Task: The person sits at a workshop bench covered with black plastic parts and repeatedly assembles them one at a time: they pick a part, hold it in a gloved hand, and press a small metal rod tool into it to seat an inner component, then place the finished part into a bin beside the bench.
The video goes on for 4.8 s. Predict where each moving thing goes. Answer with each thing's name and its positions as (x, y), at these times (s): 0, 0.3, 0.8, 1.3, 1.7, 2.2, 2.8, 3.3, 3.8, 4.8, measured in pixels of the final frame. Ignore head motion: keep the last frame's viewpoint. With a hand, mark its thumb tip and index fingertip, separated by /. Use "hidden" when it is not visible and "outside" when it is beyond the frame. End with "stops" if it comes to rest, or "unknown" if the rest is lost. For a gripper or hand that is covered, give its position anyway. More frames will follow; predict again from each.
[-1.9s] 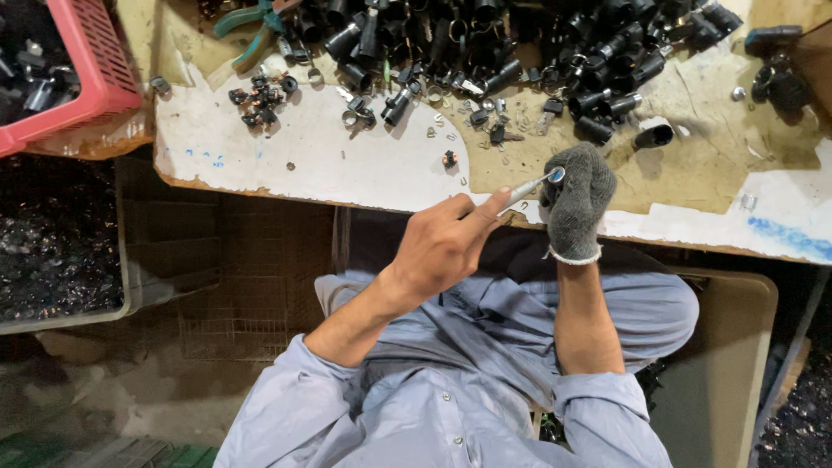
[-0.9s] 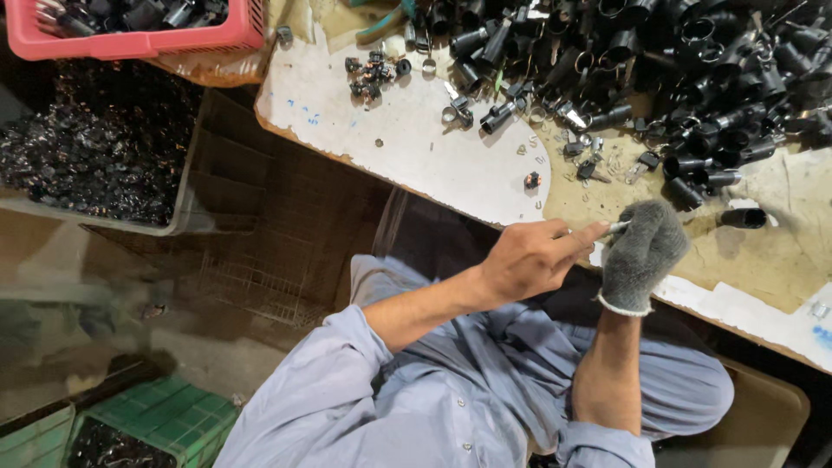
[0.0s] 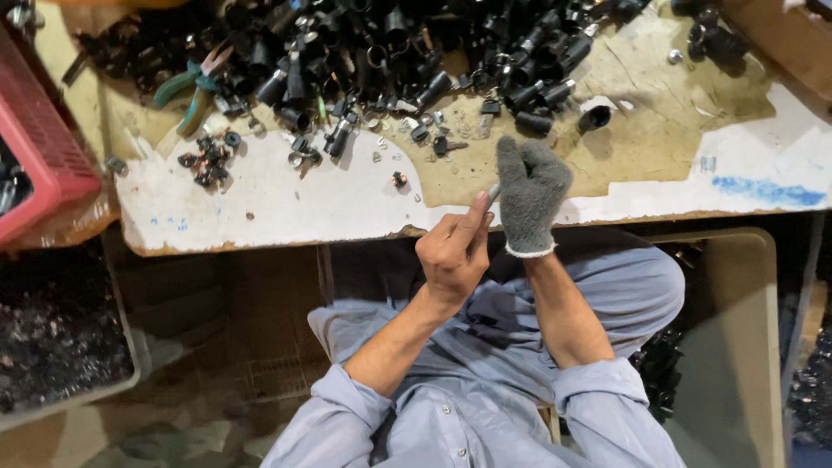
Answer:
metal rod tool: (491, 195) (491, 193) (478, 191) (464, 189) (484, 196) (473, 196) (480, 198) (485, 199) (489, 199) (353, 155)
black cylindrical lock housing: hidden hidden hidden (518, 174) (510, 182) (493, 187) (484, 192) hidden hidden (491, 162)
left hand: (485, 217)/(483, 191) (486, 216)/(483, 192) (485, 232)/(488, 193) (456, 219)/(459, 189) (462, 232)/(478, 197) (453, 226)/(471, 190) (458, 223)/(476, 185) (478, 232)/(484, 195) (476, 227)/(484, 198) (360, 194)/(353, 164)
right hand: (503, 143)/(514, 172) (501, 143)/(511, 169) (497, 148)/(501, 179) (558, 154)/(511, 161) (548, 155)/(502, 171) (491, 169)/(489, 183) (486, 168)/(485, 179) (500, 142)/(502, 173) (497, 145)/(495, 173) (469, 170)/(479, 134)

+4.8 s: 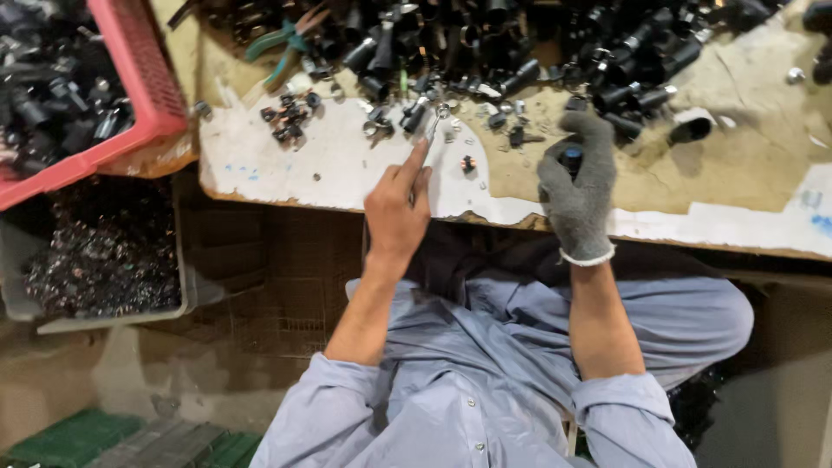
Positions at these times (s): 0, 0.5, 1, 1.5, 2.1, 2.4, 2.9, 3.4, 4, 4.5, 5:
metal rod tool: (428, 133) (386, 152) (372, 152) (364, 159) (532, 188) (544, 182) (557, 176) (571, 166) (553, 182) (350, 124) (325, 124)
black cylindrical lock housing: (569, 160) (548, 156) (544, 162) (562, 167) (561, 166) (566, 167) (577, 164) (595, 151) (584, 155) hidden hidden
left hand: (427, 172)/(427, 141) (384, 169)/(379, 138) (378, 159)/(364, 137) (371, 162)/(356, 143) (518, 211)/(521, 186) (535, 205)/(533, 181) (549, 203)/(547, 172) (547, 208)/(572, 163) (543, 212)/(558, 166) (371, 158)/(342, 128) (347, 149)/(324, 121)
right hand: (544, 165)/(562, 129) (526, 159)/(568, 100) (524, 163)/(531, 140) (533, 166)/(551, 147) (542, 150)/(560, 139) (549, 152)/(567, 141) (564, 151)/(579, 137) (576, 161)/(592, 131) (601, 132)/(588, 139) (596, 138)/(602, 130) (581, 143)/(589, 129)

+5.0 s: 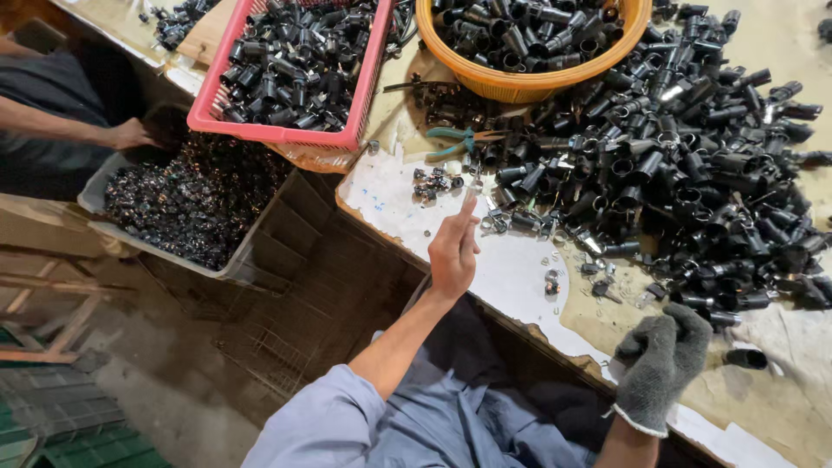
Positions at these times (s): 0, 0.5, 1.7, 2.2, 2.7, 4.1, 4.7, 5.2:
metal rod tool: (469, 202) (479, 197) (475, 218) (603, 315) (652, 331) hidden (646, 331) (637, 324)
left hand: (470, 226)/(473, 199) (480, 227)/(480, 201) (482, 222)/(471, 197) (574, 334)/(597, 312) (620, 354)/(643, 330) (657, 359)/(658, 352) (621, 347)/(646, 330) (612, 342)/(625, 325)
right hand: (660, 317)/(671, 311) (655, 280)/(660, 271) (694, 332)/(681, 307) (693, 331)/(677, 309) (698, 333)/(676, 314) (659, 332)/(655, 327) (657, 321)/(661, 314) (695, 332)/(672, 324)

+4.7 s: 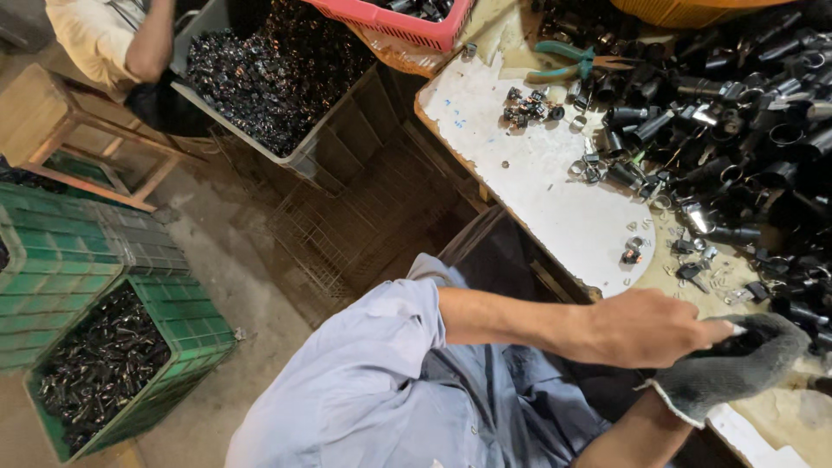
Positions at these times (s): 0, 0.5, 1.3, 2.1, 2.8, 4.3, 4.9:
metal rod tool: (728, 330) (729, 322) (736, 331) (739, 336) (742, 340) hidden (749, 339)
black cylindrical lock housing: (741, 341) (750, 340) (739, 338) (738, 341) (758, 346) hidden (765, 351)
left hand: (689, 338)/(727, 329) (689, 332)/(712, 319) (688, 346)/(730, 324) (713, 335)/(712, 334) (705, 352)/(730, 333) (743, 338)/(761, 333) (718, 352)/(728, 346)
right hand: (741, 324)/(749, 318) (788, 348)/(762, 332) (776, 347)/(764, 324) (753, 333)/(742, 335) (792, 350)/(776, 331) (771, 337)/(769, 324) (769, 330)/(773, 325)

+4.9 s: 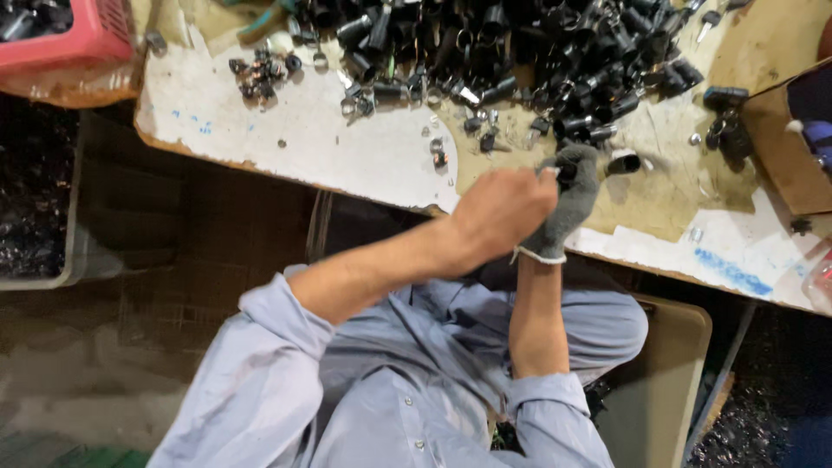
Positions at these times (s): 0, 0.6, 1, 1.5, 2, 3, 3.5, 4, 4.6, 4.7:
left hand: (536, 197)/(540, 187) (540, 205)/(541, 187) (525, 216)/(540, 175) (524, 214)/(544, 171) (533, 211)/(549, 171) (577, 179)/(573, 180) (545, 207)/(558, 180) (558, 198)/(552, 200) (536, 209)/(559, 174) (537, 206)/(559, 172)
right hand: (560, 154)/(559, 149) (538, 179)/(522, 176) (549, 175)/(538, 170) (559, 170)/(568, 153) (526, 187)/(538, 169) (545, 162)/(540, 176) (545, 184)/(525, 176) (533, 162)/(527, 158) (533, 179)/(541, 153) (538, 174)/(543, 147)

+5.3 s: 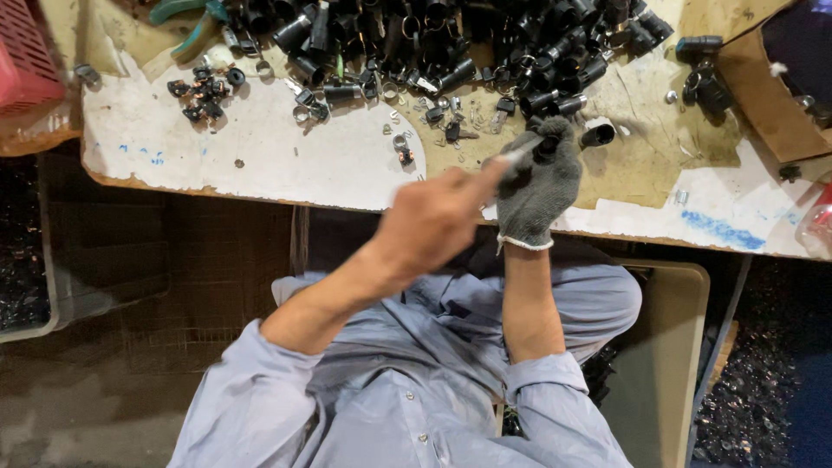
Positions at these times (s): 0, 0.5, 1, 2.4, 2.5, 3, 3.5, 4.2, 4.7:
metal rod tool: (515, 155) (359, 137) (375, 130) (389, 132) (390, 135) (385, 129) (384, 127) (390, 131) (379, 139)
black cylindrical lock housing: (546, 148) (524, 155) (541, 154) (700, 345) (658, 347) hidden hidden hidden hidden
left hand: (466, 198)/(497, 162) (367, 145)/(356, 116) (378, 150)/(368, 121) (385, 157)/(378, 129) (386, 159)/(381, 133) (381, 156)/(377, 129) (382, 155)/(374, 125) (383, 156)/(381, 130) (380, 151)/(374, 125)
right hand: (569, 136)/(545, 132) (532, 152)/(523, 144) (548, 148)/(532, 137) (687, 320)/(712, 330) (651, 341)/(677, 344) (496, 243)/(510, 216) outside (615, 123)/(647, 109) (574, 135)/(611, 129)

